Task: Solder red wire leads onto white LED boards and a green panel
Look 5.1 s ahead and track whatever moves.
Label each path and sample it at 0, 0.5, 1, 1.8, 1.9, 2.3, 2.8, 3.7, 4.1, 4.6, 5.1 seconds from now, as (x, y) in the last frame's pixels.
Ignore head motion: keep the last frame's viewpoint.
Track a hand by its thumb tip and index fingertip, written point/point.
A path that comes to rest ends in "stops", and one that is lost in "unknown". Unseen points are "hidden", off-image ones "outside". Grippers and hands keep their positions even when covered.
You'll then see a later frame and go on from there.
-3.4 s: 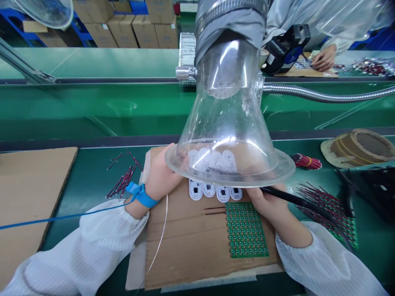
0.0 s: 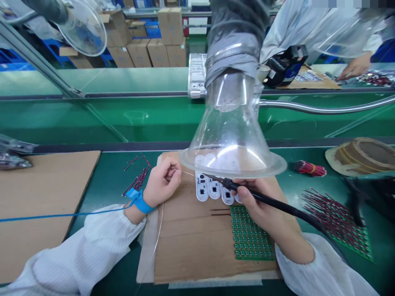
black soldering iron: (252, 193) (309, 241) (304, 242) (299, 241) (299, 241) (300, 242) (303, 238) (288, 240) (286, 241) (282, 238) (292, 236)
silver solder wire: (161, 222) (182, 230) (205, 239) (204, 241) (203, 241) (202, 241) (193, 238) (192, 239) (191, 241) (190, 241) (179, 237)
left hand: (180, 171)/(181, 171) (230, 192)/(230, 195) (232, 192)/(232, 194) (232, 193)/(232, 196) (232, 193)/(232, 197) (230, 193)/(230, 197) (219, 191)/(219, 194) (221, 195)/(221, 199) (221, 195)/(221, 200) (221, 197)/(220, 202) (213, 189)/(214, 192)
right hand: (238, 187)/(235, 184) (300, 230)/(293, 227) (290, 229)/(286, 228) (285, 230)/(283, 228) (286, 230)/(284, 227) (285, 230)/(282, 227) (295, 229)/(287, 225) (277, 229)/(273, 226) (273, 229)/(270, 227) (269, 230)/(267, 226) (283, 227)/(278, 224)

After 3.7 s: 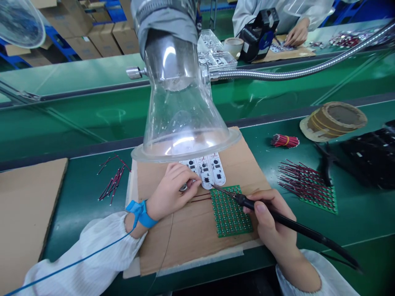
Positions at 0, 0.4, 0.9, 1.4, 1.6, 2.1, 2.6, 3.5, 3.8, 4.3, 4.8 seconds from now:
black soldering iron: (262, 210) (261, 211) (258, 209) (264, 206) (254, 202) (246, 201) (245, 201) (240, 202) (242, 202) (245, 200) (232, 205)
silver solder wire: (171, 227) (170, 229) (169, 229) (157, 228) (152, 227) (154, 226) (156, 226) (156, 226) (156, 226) (148, 227) (139, 229)
left hand: (199, 180)/(199, 184) (198, 180)/(199, 185) (198, 182)/(198, 186) (189, 175)/(190, 178) (184, 176)/(184, 177) (183, 175)/(183, 179) (185, 177)/(185, 180) (183, 178)/(184, 182) (183, 179)/(183, 182) (168, 172)/(173, 174) (172, 185)/(170, 186)
right hand: (253, 201)/(250, 200) (250, 202)/(248, 201) (247, 204)/(244, 201) (256, 199)/(252, 197) (246, 195)/(242, 192) (238, 195)/(235, 193) (237, 195)/(234, 192) (231, 200)/(230, 194) (231, 201)/(230, 194) (239, 196)/(235, 192) (226, 200)/(224, 197)

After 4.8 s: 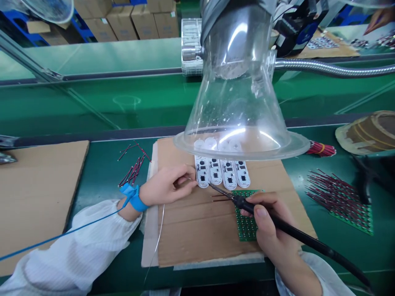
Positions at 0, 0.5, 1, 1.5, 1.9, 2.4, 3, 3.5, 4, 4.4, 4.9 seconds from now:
black soldering iron: (259, 212) (258, 213) (256, 211) (255, 212) (252, 213) (254, 211) (283, 214) (274, 198) (287, 181) (298, 167) (313, 211)
silver solder wire: (162, 224) (162, 225) (162, 224) (162, 224) (162, 224) (163, 224) (134, 218) (110, 241) (120, 227) (127, 230) (172, 244)
red wire lead: hidden hidden hidden hidden hidden hidden hidden (139, 167) (160, 159) (162, 171) hidden
left hand: (194, 182)/(192, 183) (194, 181)/(192, 183) (193, 180)/(191, 182) (191, 181)/(190, 183) (191, 181)/(190, 183) (192, 180)/(191, 182) (159, 159)/(160, 162) (136, 173)/(134, 176) (157, 163)/(153, 166) (165, 177)/(162, 178) (215, 198)/(208, 200)
right hand: (252, 205)/(249, 202) (250, 204)/(247, 201) (246, 204)/(245, 200) (245, 206)/(243, 201) (243, 208)/(241, 200) (246, 205)/(244, 201) (285, 209)/(274, 202) (271, 203)/(263, 185) unknown

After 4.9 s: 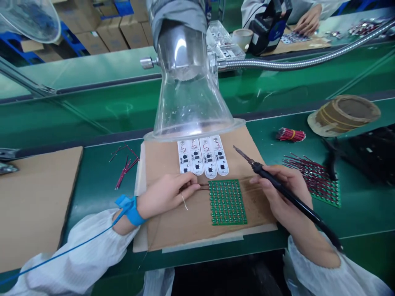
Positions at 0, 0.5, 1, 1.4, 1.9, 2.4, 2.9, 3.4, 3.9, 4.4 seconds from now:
black soldering iron: (278, 186) (285, 190) (276, 143) (275, 167) (242, 194) (286, 166) (271, 188) (234, 193) (224, 205) (228, 197)
silver solder wire: (158, 226) (134, 241) (149, 224) (160, 211) (175, 196) (143, 217) (147, 206) (180, 185) (177, 190) (172, 196)
green circuit panel: (227, 202) (227, 202) (214, 155) (215, 172) (235, 182) (229, 185) (229, 185) (208, 190) (203, 191) (200, 193)
cardboard sheet with handwriting: (205, 187) (206, 184) (195, 146) (197, 164) (225, 169) (215, 170) (205, 187) (208, 182) stops
pair of white LED boards: (191, 155) (191, 155) (180, 123) (167, 102) stops
pair of white LED boards: (214, 157) (214, 157) (202, 121) (191, 105) stops
left hand: (197, 185)/(193, 189) (139, 186)/(140, 195) (136, 137)/(139, 147) (138, 156)/(140, 165) (183, 174)/(180, 179) (150, 166)/(151, 173) (160, 187)/(159, 191) (187, 181)/(186, 185) (181, 180)/(181, 183) (178, 189)/(176, 192)
right hand: (260, 177)/(262, 168) (264, 187)/(267, 176) (254, 137)/(259, 126) (254, 156)/(258, 144) (224, 195)/(225, 179) (261, 163)/(271, 148) (245, 190)/(253, 175) (217, 200)/(216, 180) (207, 209)/(210, 191) (217, 196)/(220, 184)

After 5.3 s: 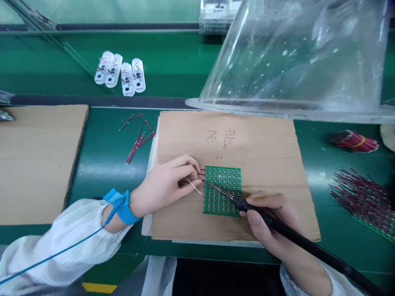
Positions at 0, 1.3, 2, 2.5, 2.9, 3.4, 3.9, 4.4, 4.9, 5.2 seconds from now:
black soldering iron: (262, 216) (282, 210) (255, 200) (285, 203) (277, 205) (268, 212) (283, 213) (276, 217) (272, 215) (275, 212)
silver solder wire: (194, 186) (195, 183) (116, 211) (119, 217) (202, 202) (219, 215) (195, 181) (200, 183) stops
green circuit panel: (223, 191) (223, 191) (232, 190) (234, 191) (234, 191) (231, 188) stops
red wire lead: hidden hidden (140, 135) (168, 141) (222, 188) (242, 199) (206, 181) (208, 184) stops
left hand: (198, 179)/(194, 185) (199, 180)/(195, 184) (144, 137)/(141, 141) (162, 145)/(156, 146) (217, 187)/(219, 184) (235, 197)/(233, 200) (201, 176)/(197, 179) (207, 182)/(201, 181) stops
right hand: (245, 209)/(249, 204) (263, 203)/(265, 195) (236, 207)/(236, 187) (263, 196)/(263, 191) (258, 190)/(252, 185) (243, 195)/(244, 203) (261, 206)/(271, 192) (258, 211)/(259, 205) (255, 211)/(255, 205) (257, 208)/(258, 202)

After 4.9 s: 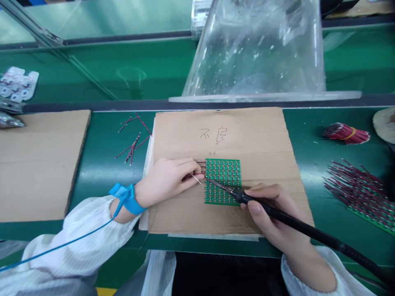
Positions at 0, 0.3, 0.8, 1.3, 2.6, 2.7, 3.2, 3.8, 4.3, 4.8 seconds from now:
black soldering iron: (262, 206) (266, 203) (265, 204) (277, 202) (264, 208) (263, 208) (264, 206) (280, 200) (242, 190) (244, 188)
silver solder wire: (196, 178) (197, 178) (198, 178) (182, 179) (192, 186) (192, 186) (192, 186) (193, 184) (114, 213) (103, 206)
left hand: (201, 176)/(194, 178) (202, 176)/(195, 177) (202, 175)/(194, 178) (194, 171)/(197, 172) (201, 180)/(193, 183) (201, 180)/(193, 183) (201, 180)/(193, 183) (202, 179)/(194, 182) (139, 147)/(129, 145) (134, 130)/(131, 134)
right hand: (246, 202)/(247, 197) (248, 200)/(250, 194) (251, 200)/(251, 194) (266, 195)/(264, 192) (248, 204)/(248, 199) (248, 204)/(249, 199) (249, 202)/(249, 197) (267, 198)/(261, 190) (226, 197)/(224, 183) (233, 191)/(227, 180)

